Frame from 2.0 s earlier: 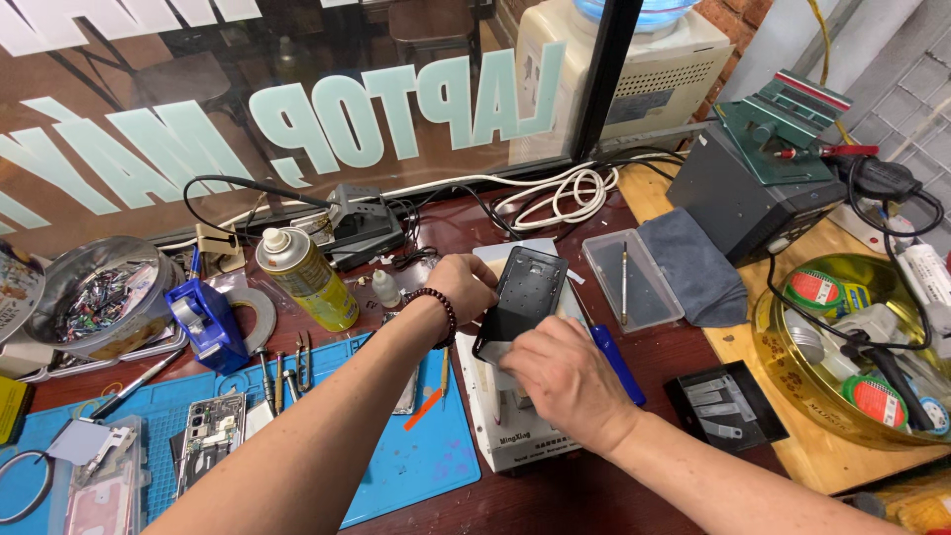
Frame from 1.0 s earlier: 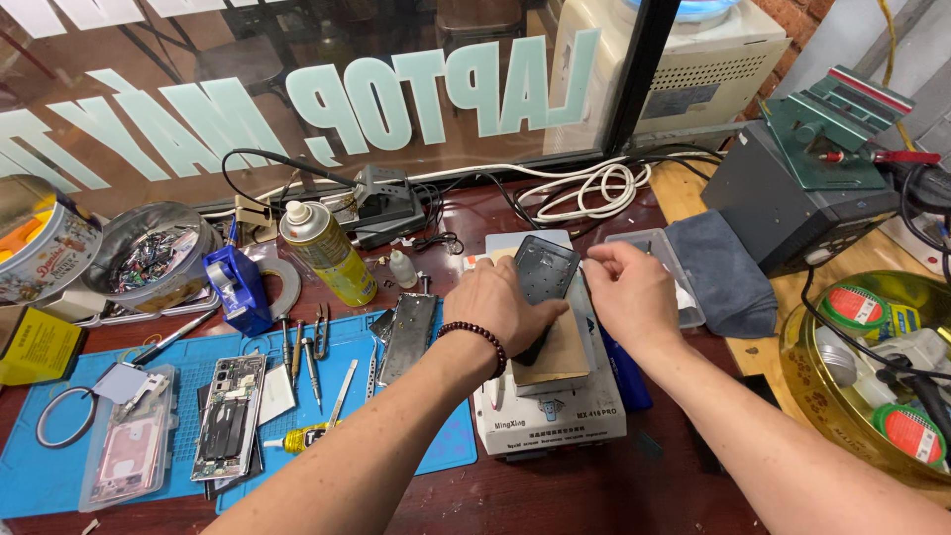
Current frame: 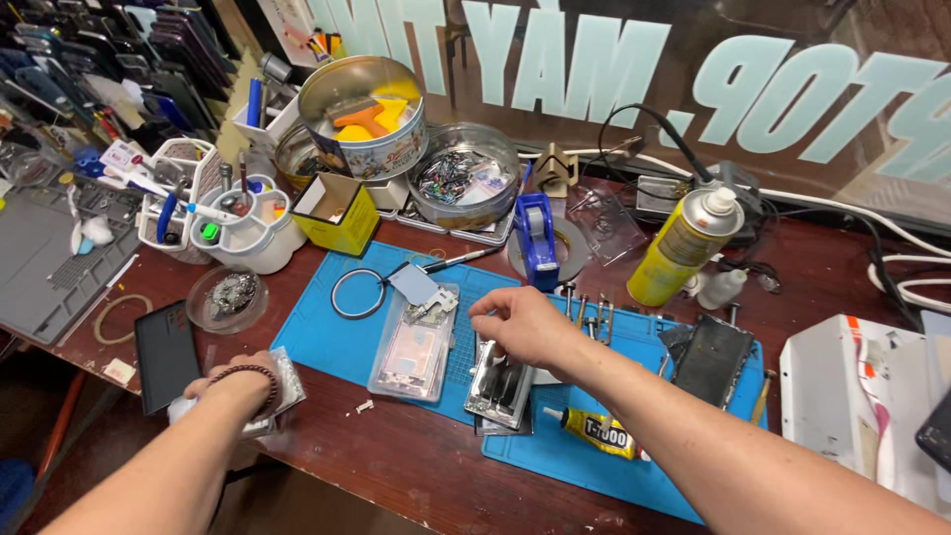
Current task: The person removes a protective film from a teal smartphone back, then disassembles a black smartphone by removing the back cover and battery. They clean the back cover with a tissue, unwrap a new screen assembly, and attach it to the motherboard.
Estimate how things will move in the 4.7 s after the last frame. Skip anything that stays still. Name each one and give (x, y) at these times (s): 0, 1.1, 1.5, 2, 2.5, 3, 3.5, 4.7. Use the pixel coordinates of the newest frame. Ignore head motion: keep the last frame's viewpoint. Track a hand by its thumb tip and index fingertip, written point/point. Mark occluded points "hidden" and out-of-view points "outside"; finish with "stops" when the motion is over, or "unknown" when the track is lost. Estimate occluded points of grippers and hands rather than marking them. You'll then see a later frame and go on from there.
clear battery packet with blue label: (223, 416) (459, 316) (350, 296) (296, 325) stops
bubble wrap sleeve: (270, 386) (473, 280) (474, 273) (490, 246) (704, 284) (905, 353) (821, 330) (641, 231)
phone screen assembly with silver backing: hidden (471, 290) (481, 280) (505, 255) (631, 263) (764, 297) (728, 296) (742, 327)
left hand: (276, 402)/(257, 363) (456, 264)/(473, 263) (321, 272)/(331, 266) (359, 240)/(365, 255) (568, 186)/(641, 189) (690, 212)/(811, 227) (663, 205)/(759, 219) (577, 170)/(624, 165)
right hand: (474, 325)/(470, 323) (464, 303)/(464, 292) (483, 280)/(476, 277) (538, 262)/(528, 239) (734, 339)/(726, 329) (802, 366)/(788, 356) (800, 369)/(790, 369) (808, 355)/(773, 335)

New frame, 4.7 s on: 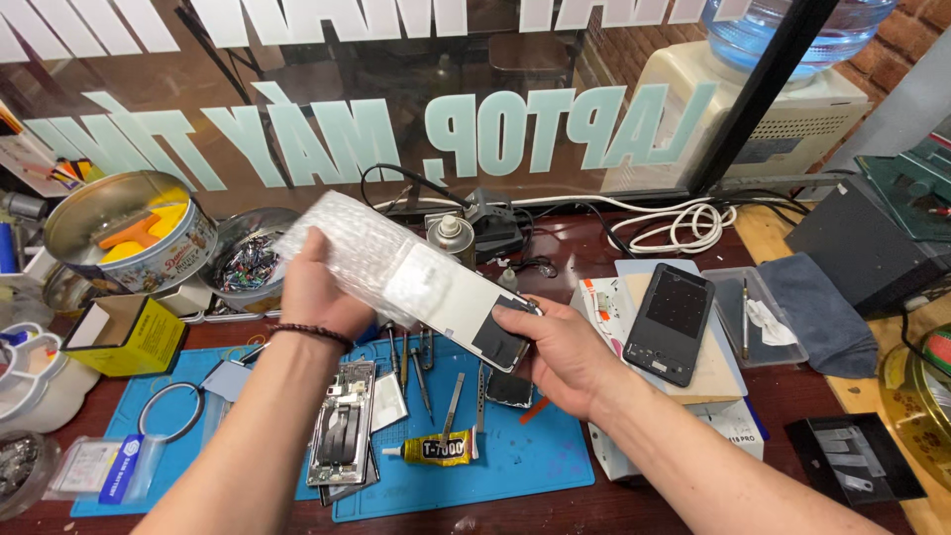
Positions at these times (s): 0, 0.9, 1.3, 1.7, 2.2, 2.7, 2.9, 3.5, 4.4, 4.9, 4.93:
bubble wrap sleeve: (364, 257) (433, 374) (457, 384) stops
phone screen assembly with silver backing: (461, 306) (487, 357) (465, 352) (467, 362) (500, 349) (547, 281) (621, 282) (787, 256) (760, 257) (764, 291) (765, 292)
black phone screen panel: hidden hidden hidden (400, 327) (419, 376) (455, 365) stops
left hand: (315, 223)/(358, 209) (410, 346)/(384, 331) (409, 319)/(452, 324) (389, 327)/(409, 326) (408, 353)/(390, 342) (538, 281)/(542, 280) (596, 283)/(612, 278) (749, 234)/(749, 231) (705, 238)/(709, 240) (633, 314)/(623, 306) (634, 315)/(622, 309)
right hand: (503, 310)/(487, 305) (521, 358)/(510, 355) (492, 362)/(493, 354) (498, 367)/(504, 355) (527, 353)/(527, 339) (562, 372)/(577, 313) (671, 283)/(661, 264) (794, 287)/(750, 289) (780, 286)/(730, 283) (801, 312)/(782, 304) (802, 313)/(784, 304)

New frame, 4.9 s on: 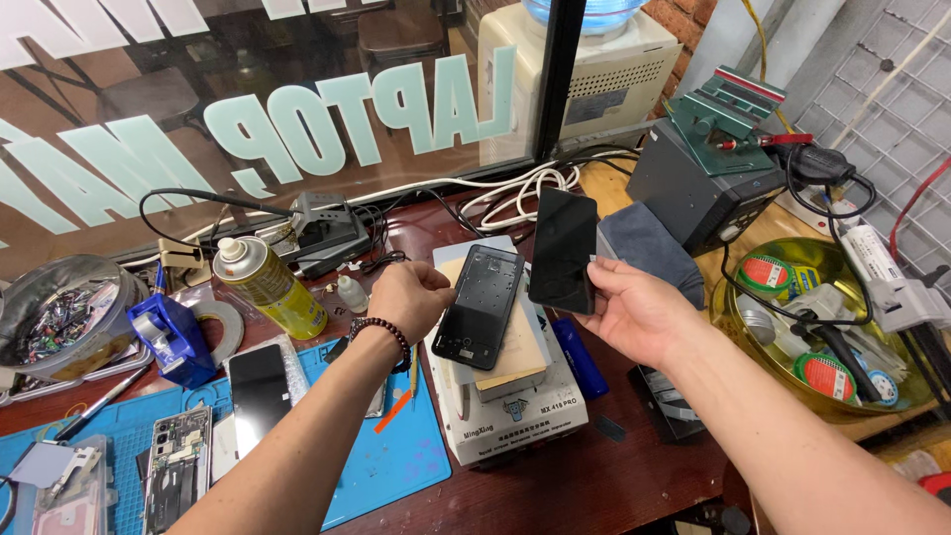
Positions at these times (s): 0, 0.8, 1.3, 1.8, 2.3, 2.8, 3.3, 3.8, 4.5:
black smartphone body: (478, 306) (488, 294) (432, 224) (444, 267) (465, 279) (471, 287) stops
phone screen assembly with silver backing: (563, 250) (581, 257) (583, 252) (600, 247) (563, 264) (532, 268) (520, 273) stops
left hand: (452, 296)/(444, 291) (509, 313)/(460, 280) (388, 203)/(460, 210) (408, 248)/(444, 249) (439, 272)/(462, 274) (452, 290)/(440, 283) (486, 319)/(441, 294) (499, 331)/(453, 297) (496, 320)/(463, 296)
right hand: (596, 264)/(582, 258) (611, 271)/(601, 265) (612, 267)/(603, 260) (624, 261)/(604, 257) (593, 274)/(581, 269) (558, 273)/(550, 269) (545, 274)/(539, 270) stops

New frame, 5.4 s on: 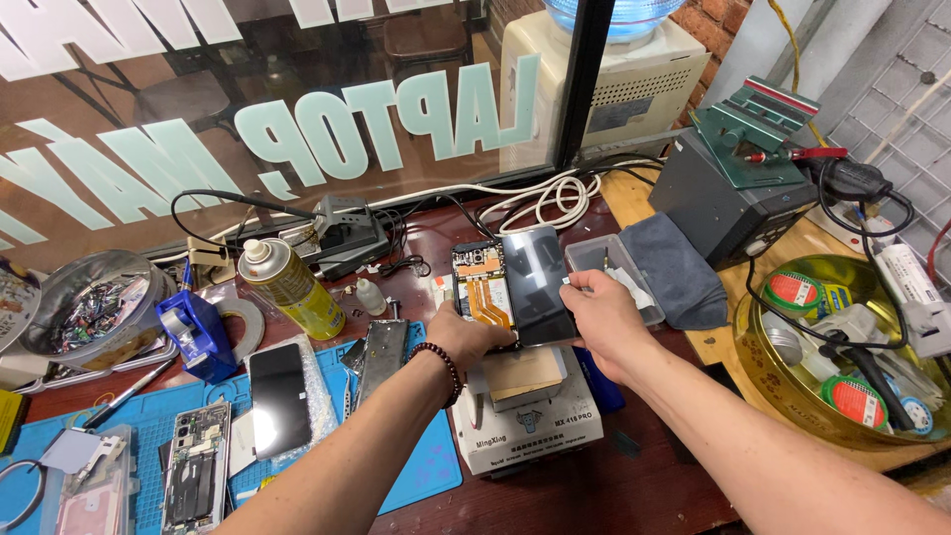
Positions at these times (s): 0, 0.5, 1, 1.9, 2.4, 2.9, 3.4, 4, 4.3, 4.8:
left hand: (514, 336)/(480, 305) (506, 354)/(505, 346) (500, 356)/(513, 344) (501, 353)/(499, 332) (504, 358)/(512, 343) (506, 359)/(511, 344) (500, 336)/(501, 326) (488, 266)/(485, 247) (486, 304)/(494, 297) (503, 354)/(505, 334)

